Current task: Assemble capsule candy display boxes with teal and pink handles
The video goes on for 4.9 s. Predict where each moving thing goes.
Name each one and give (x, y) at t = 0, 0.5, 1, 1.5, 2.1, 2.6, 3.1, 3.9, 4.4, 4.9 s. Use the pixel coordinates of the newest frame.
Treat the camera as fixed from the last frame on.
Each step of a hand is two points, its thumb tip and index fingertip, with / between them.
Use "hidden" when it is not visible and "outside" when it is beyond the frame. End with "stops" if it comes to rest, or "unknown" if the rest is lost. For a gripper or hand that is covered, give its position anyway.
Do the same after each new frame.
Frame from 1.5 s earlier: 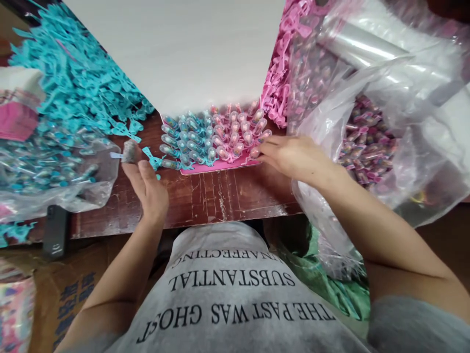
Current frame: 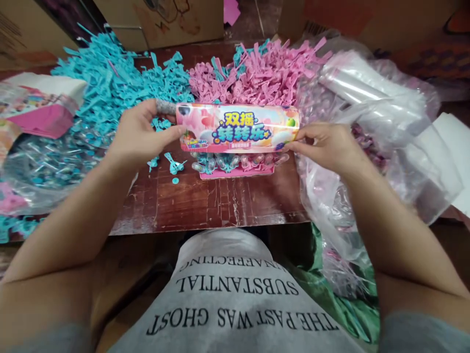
colorful candy display box with lid: (236, 139) (237, 145) (234, 145) (234, 146) (235, 145) (235, 151) (235, 145) (238, 145) (241, 145) (245, 144)
left hand: (186, 130)/(180, 118) (192, 153)/(185, 154) (190, 155)/(174, 162) (190, 161)/(191, 159) (190, 158)/(182, 164) (191, 167)/(190, 168) unknown
right hand: (286, 142)/(288, 146) (281, 150)/(284, 148) (285, 152)/(285, 155) (285, 155)/(283, 159) (282, 151)/(282, 155) unknown

